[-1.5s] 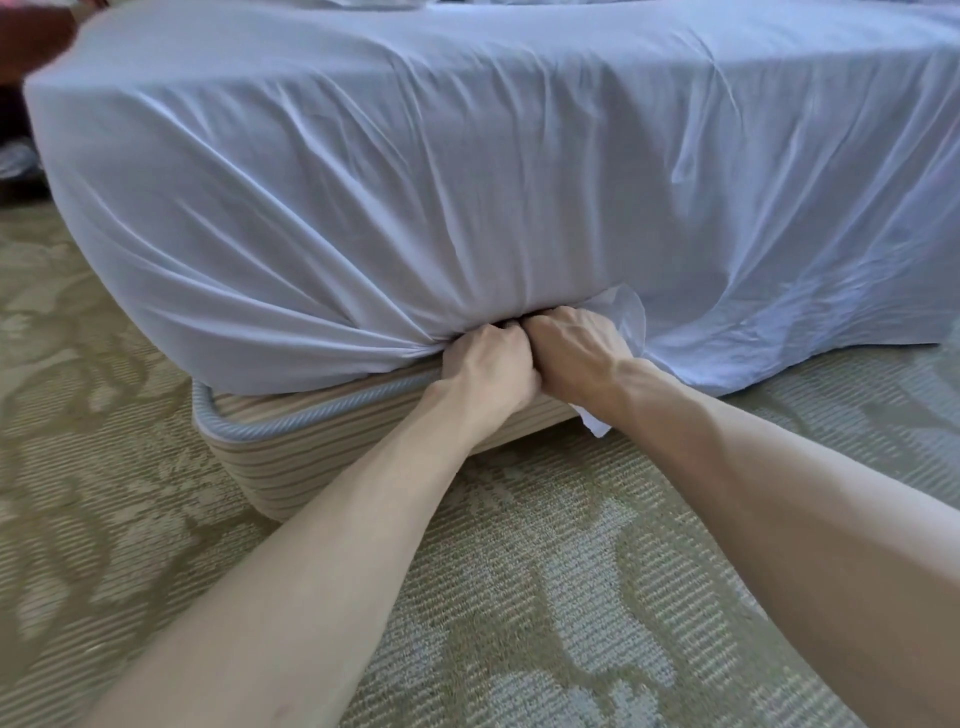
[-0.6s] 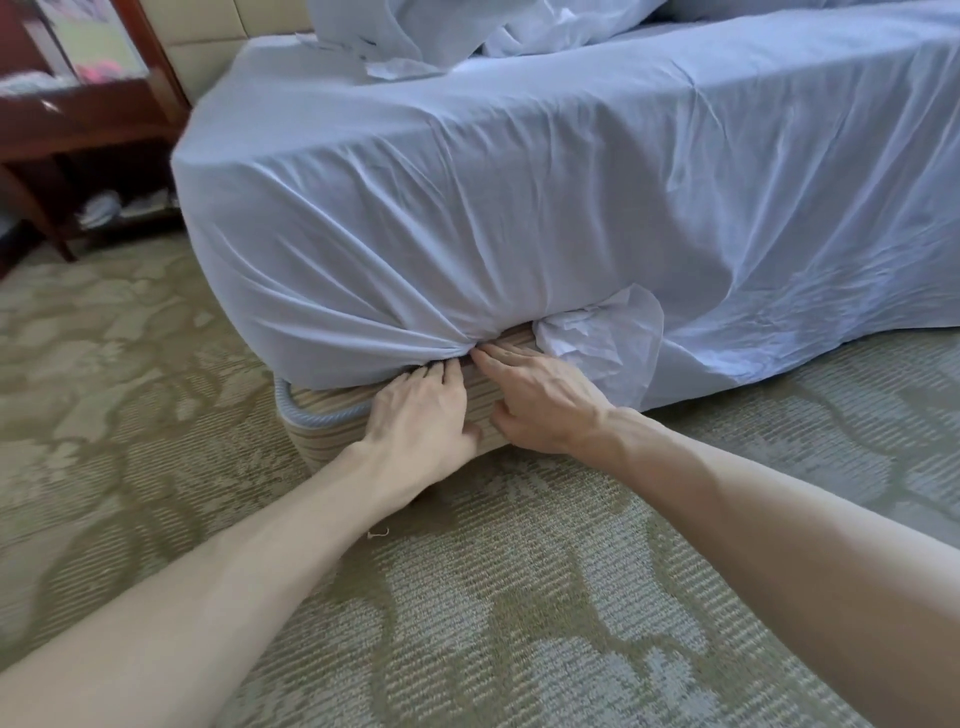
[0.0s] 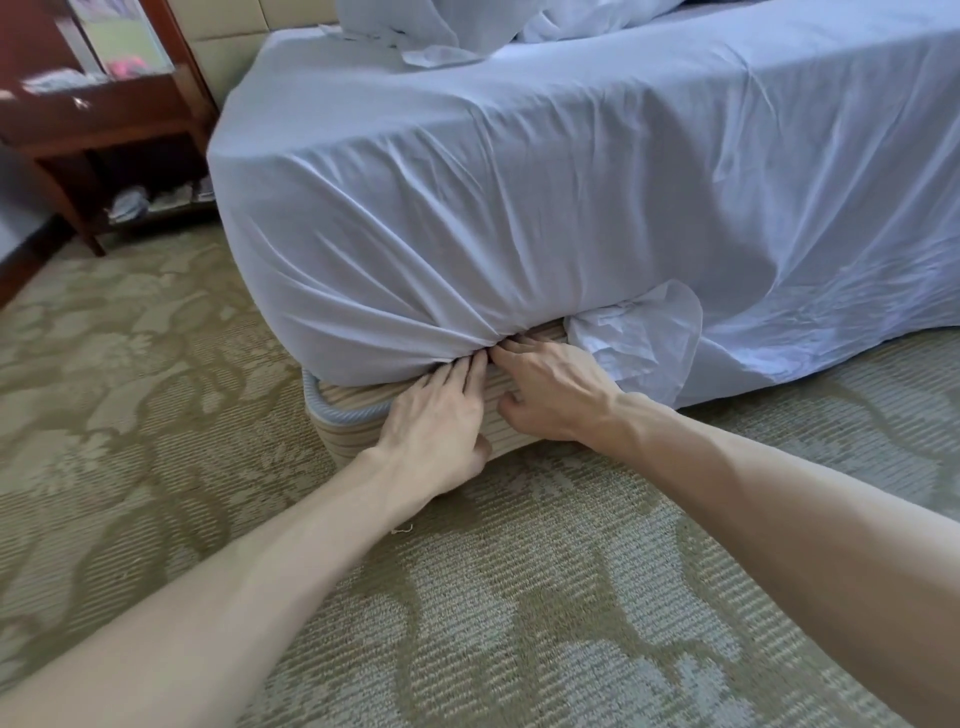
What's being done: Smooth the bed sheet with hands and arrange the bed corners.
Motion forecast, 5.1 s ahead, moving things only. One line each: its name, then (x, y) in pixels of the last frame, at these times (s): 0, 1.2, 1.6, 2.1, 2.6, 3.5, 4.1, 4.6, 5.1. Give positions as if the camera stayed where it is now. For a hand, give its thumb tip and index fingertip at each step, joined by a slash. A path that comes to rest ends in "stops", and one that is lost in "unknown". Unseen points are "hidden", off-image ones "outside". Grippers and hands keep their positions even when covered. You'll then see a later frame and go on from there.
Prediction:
white bed sheet: (570, 188) (629, 167) (619, 180) (636, 164) (604, 172) (622, 174) (619, 182) (639, 170) (634, 178)
left hand: (485, 429)/(481, 338) (628, 413)/(611, 332) (627, 396)/(595, 305) (641, 380)/(606, 299) (662, 373)/(611, 318) (684, 362)/(636, 295) (678, 338)/(636, 314) (671, 360)/(647, 288) (674, 318)/(665, 289)
right hand: (508, 393)/(499, 364) (624, 346)/(611, 347) (611, 368)/(595, 340) (658, 363)/(614, 298) (669, 341)/(639, 291) (705, 340)/(664, 303) (702, 332)/(656, 303) (718, 317)/(676, 274) (716, 310)/(682, 291)

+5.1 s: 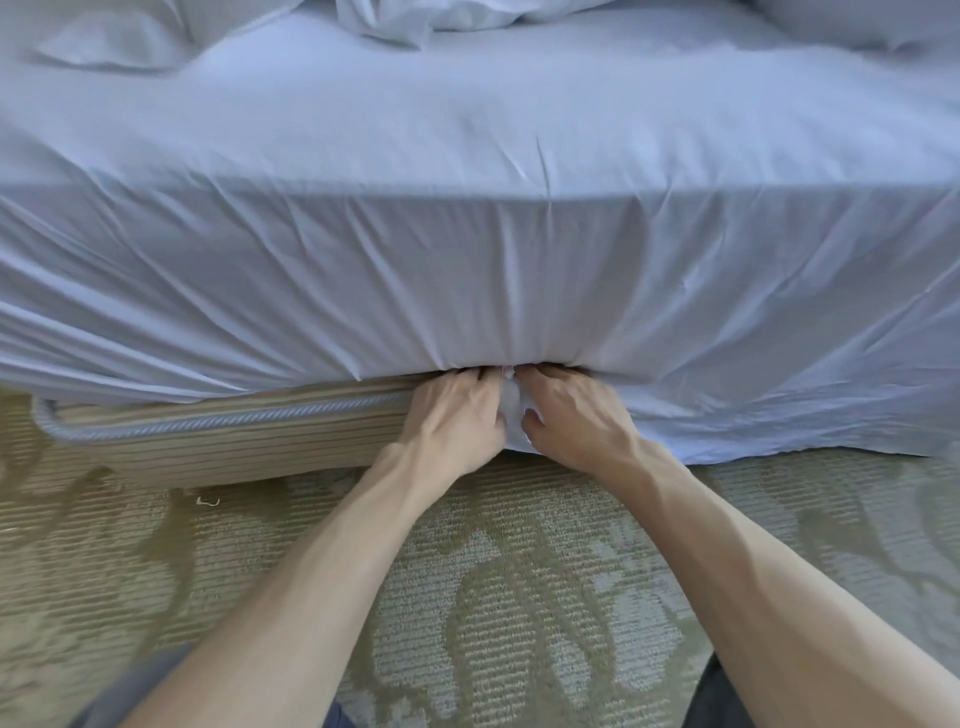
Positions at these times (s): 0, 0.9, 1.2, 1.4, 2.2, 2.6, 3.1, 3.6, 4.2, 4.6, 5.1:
white bed sheet: (502, 225) (534, 228) (544, 233) (545, 237) (561, 235) (598, 233) (597, 220) (630, 223) (640, 215) (652, 219) (657, 211)
left hand: (483, 409)/(499, 365) (458, 437)/(498, 367) (507, 429)/(531, 372) (538, 413)/(540, 375) (541, 469)/(551, 372) (580, 441)/(583, 362) (587, 459)/(600, 366) (629, 450)/(623, 353) (639, 427)/(631, 351) (659, 453)/(644, 356) (657, 423)/(643, 360)
right hand: (538, 409)/(520, 372) (563, 427)/(535, 365) (567, 405)/(542, 378) (572, 422)/(557, 374) (594, 404)/(565, 383) (622, 442)/(611, 363) (626, 424)/(601, 353) (673, 424)/(650, 396) (657, 458)/(649, 378) (675, 449)/(657, 379) (664, 406)/(655, 362)

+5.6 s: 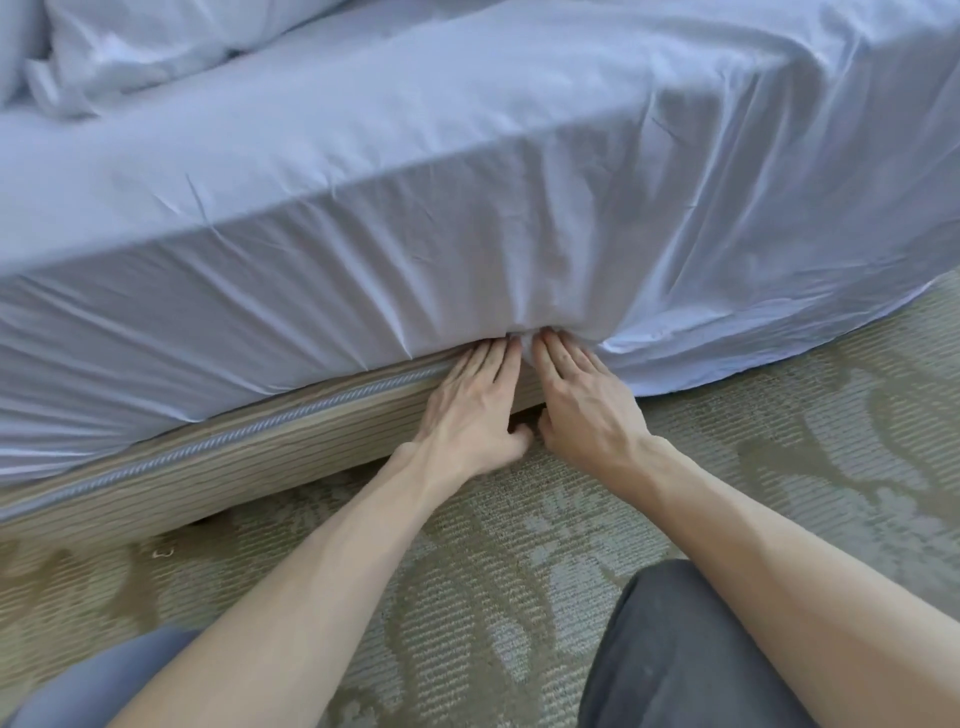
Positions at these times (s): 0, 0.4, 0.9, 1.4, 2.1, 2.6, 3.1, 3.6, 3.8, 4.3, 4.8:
white bed sheet: (480, 195) (524, 181) (511, 184) (528, 184) (542, 174) (575, 163) (640, 188) (641, 178) (641, 161) (666, 162) (660, 158)
left hand: (532, 421)/(515, 328) (548, 390)/(531, 318) (584, 387)/(553, 317) (571, 370)/(552, 306) (628, 366)/(586, 303) (616, 366)/(586, 316) (636, 362)/(606, 302) (676, 337)/(626, 306) (649, 333)/(613, 300) (693, 351)/(650, 284) (682, 328)/(649, 290)
right hand: (549, 410)/(542, 329) (554, 368)/(540, 323) (603, 379)/(580, 333) (593, 369)/(569, 313) (661, 374)/(648, 292) (694, 348)/(656, 298) (680, 340)/(654, 298) (667, 327)/(647, 306) (674, 338)/(654, 320) (697, 337)/(684, 285) (710, 327)/(690, 302)

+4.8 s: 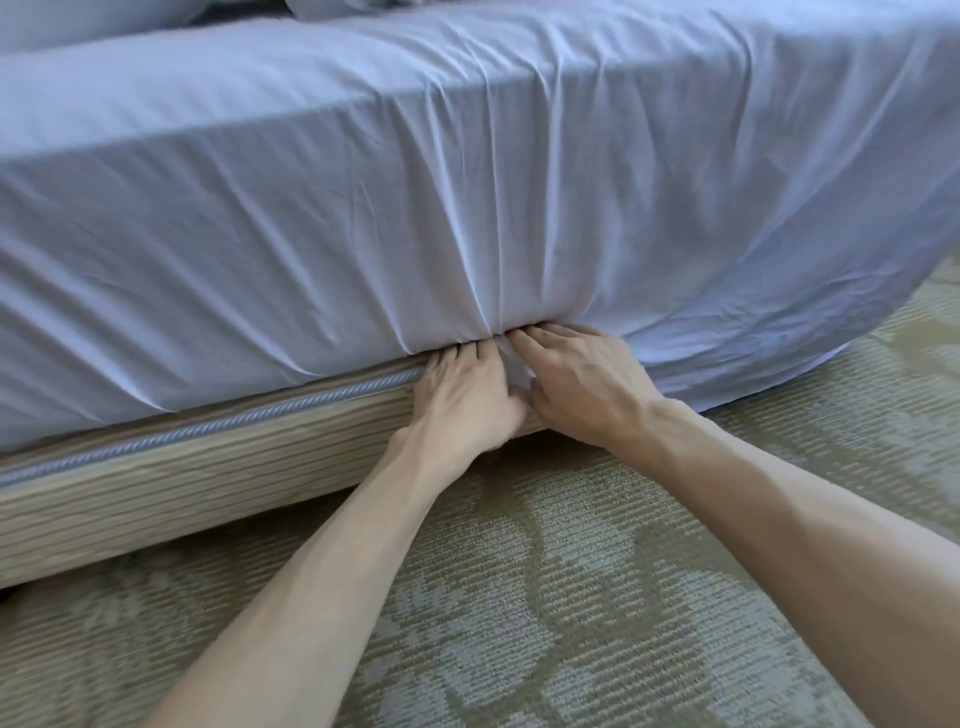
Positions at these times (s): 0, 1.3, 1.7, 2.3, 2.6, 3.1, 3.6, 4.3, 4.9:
white bed sheet: (473, 195) (509, 191) (507, 193) (547, 180) (556, 172) (547, 170) (571, 170) (593, 162) (585, 168)
left hand: (513, 384)/(487, 341) (541, 399)/(532, 319) (576, 375)/(549, 333) (604, 392)/(574, 310) (640, 364)/(590, 324) (614, 378)/(594, 309) (658, 338)/(628, 313) (660, 371)/(640, 288) (678, 376)/(644, 290)
right hand: (549, 384)/(530, 355) (573, 376)/(554, 336) (596, 363)/(566, 324) (594, 370)/(589, 314) (663, 358)/(624, 316) (622, 350)/(621, 323) (686, 363)/(663, 287) (697, 351)/(673, 293) (673, 368)/(662, 284)

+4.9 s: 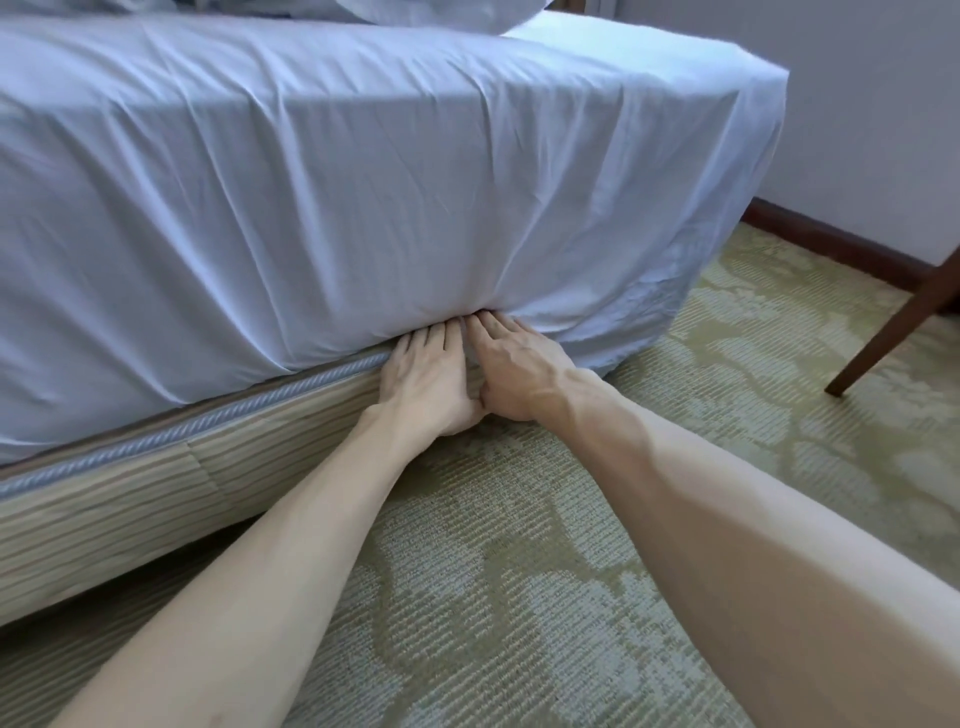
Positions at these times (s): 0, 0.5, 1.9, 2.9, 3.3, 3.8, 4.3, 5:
white bed sheet: (382, 195) (389, 190) (419, 200) (342, 198) (280, 194) (345, 216) stops
left hand: (490, 394)/(454, 313) (492, 387)/(470, 307) (520, 363)/(493, 305) (378, 341)/(375, 360) (291, 318)/(296, 355) (306, 366)/(311, 387) (197, 194)/(224, 227) (345, 198)/(365, 241)
right hand: (485, 386)/(469, 306) (501, 368)/(481, 304) (539, 357)/(516, 308) (448, 293)/(466, 309) (242, 219)/(298, 258) (401, 414)/(407, 441) (522, 287)/(505, 332) (697, 159)/(672, 190)

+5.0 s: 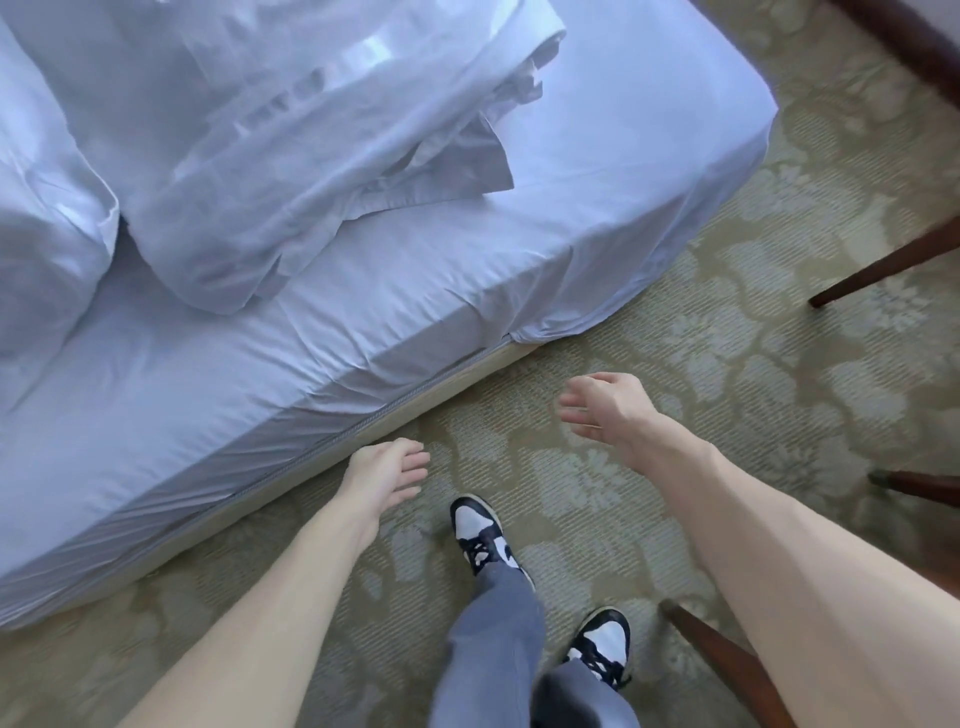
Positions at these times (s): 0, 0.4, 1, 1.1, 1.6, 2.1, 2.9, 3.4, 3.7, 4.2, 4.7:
white bed sheet: (390, 308) (390, 308) (522, 200) (522, 191) (569, 136) (625, 2) (625, 2) (625, 2) (625, 2) (483, 248) (479, 244)
left hand: (414, 447)/(423, 448) (493, 295)/(502, 304) (561, 225)/(588, 252) (557, 227)/(588, 253) (562, 236)/(602, 248) (592, 152)/(633, 184) (517, 235)/(536, 229) (683, 298)/(672, 329) (653, 333)/(654, 369) (524, 325)/(523, 312) (531, 307)/(522, 317)
right hand: (575, 387)/(567, 387) (577, 223)/(576, 241) (739, 130)/(712, 176) (750, 105)/(717, 161) (757, 128)/(764, 144) (751, 18)/(749, 54) (506, 16)/outside (557, 239)/(523, 280) (541, 299)/(518, 299) (533, 303)/(524, 300) (530, 305)/(523, 289)

